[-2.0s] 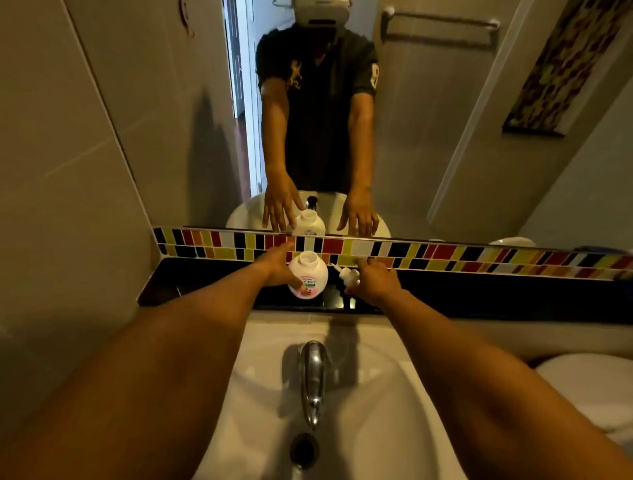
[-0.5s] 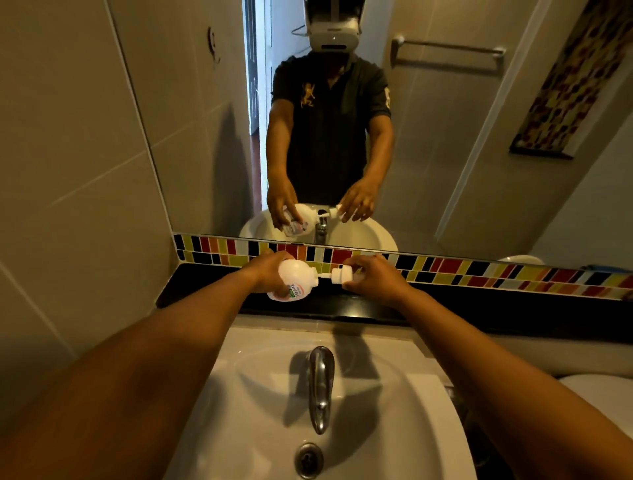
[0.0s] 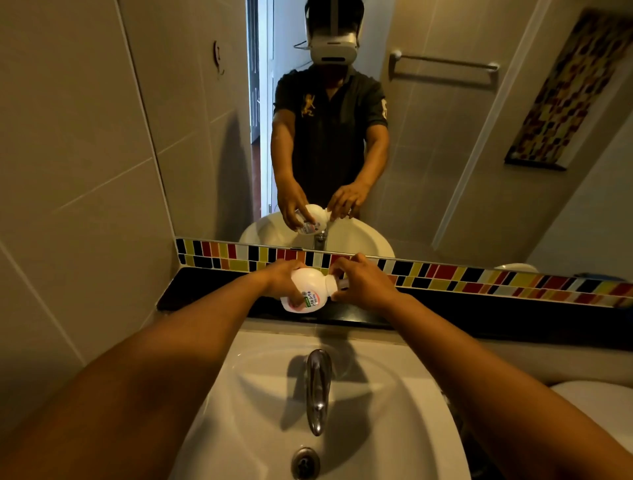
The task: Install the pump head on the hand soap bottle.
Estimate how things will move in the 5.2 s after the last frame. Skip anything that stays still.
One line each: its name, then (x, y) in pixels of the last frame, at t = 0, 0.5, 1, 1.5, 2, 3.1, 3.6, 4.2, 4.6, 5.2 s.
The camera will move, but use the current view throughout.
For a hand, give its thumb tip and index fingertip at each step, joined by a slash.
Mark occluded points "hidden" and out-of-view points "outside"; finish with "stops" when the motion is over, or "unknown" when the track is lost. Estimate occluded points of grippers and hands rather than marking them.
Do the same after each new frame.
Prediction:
white hand soap bottle: (307, 290) (314, 286) (317, 284) (324, 279) (325, 279) (318, 274) (314, 270) (321, 267) (325, 271) (332, 273)
white pump head: (339, 283) (349, 263) (350, 255) (356, 247) (357, 248) (351, 243) (347, 241) (355, 233) (361, 235) (363, 242)
left hand: (302, 306)/(307, 274) (313, 297)/(315, 273) (317, 293)/(319, 275) (324, 287)/(327, 269) (326, 288)/(327, 269) (320, 282)/(320, 262) (315, 280)/(315, 260) (323, 271)/(321, 259) (326, 272)/(327, 264) (337, 284)/(330, 255)
right hand: (332, 297)/(331, 270) (333, 268)/(367, 230) (333, 262)/(355, 240) (339, 251)/(340, 261) (338, 254)/(341, 263) (337, 254)/(336, 257) (330, 248)/(331, 255) (336, 238)/(338, 250) (337, 236)/(339, 244) (338, 241)/(346, 246)

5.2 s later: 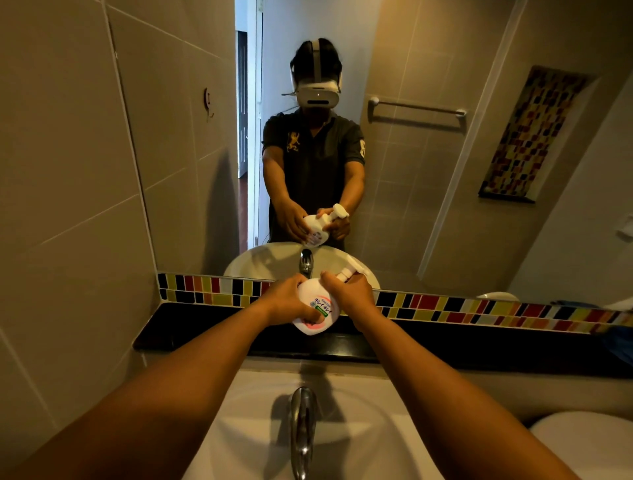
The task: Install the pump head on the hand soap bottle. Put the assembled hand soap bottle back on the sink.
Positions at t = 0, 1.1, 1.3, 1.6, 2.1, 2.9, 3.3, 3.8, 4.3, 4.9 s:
white hand soap bottle: (315, 306) (310, 322) (310, 327) (309, 326) (311, 325) (314, 324) (316, 322) (317, 323) (318, 323) (314, 319)
white pump head: (345, 274) (330, 287) (330, 290) (329, 291) (326, 286) (330, 288) (331, 286) (328, 283) (328, 283) (321, 281)
left hand: (321, 317)/(313, 288) (311, 331)/(310, 315) (309, 335)/(311, 318) (309, 338)/(305, 313) (311, 335)/(311, 312) (315, 335)/(313, 312) (319, 334)/(313, 310) (316, 335)/(314, 312) (319, 334)/(315, 311) (314, 330)/(308, 308)
right hand: (321, 274)/(329, 278) (333, 270)/(330, 269) (335, 276)/(330, 277) (332, 279)/(329, 281) (331, 281)/(324, 276) (332, 279)/(331, 280) (330, 279)/(334, 276) (333, 279)/(328, 274) (332, 280)/(330, 276) (325, 329)/(329, 303)

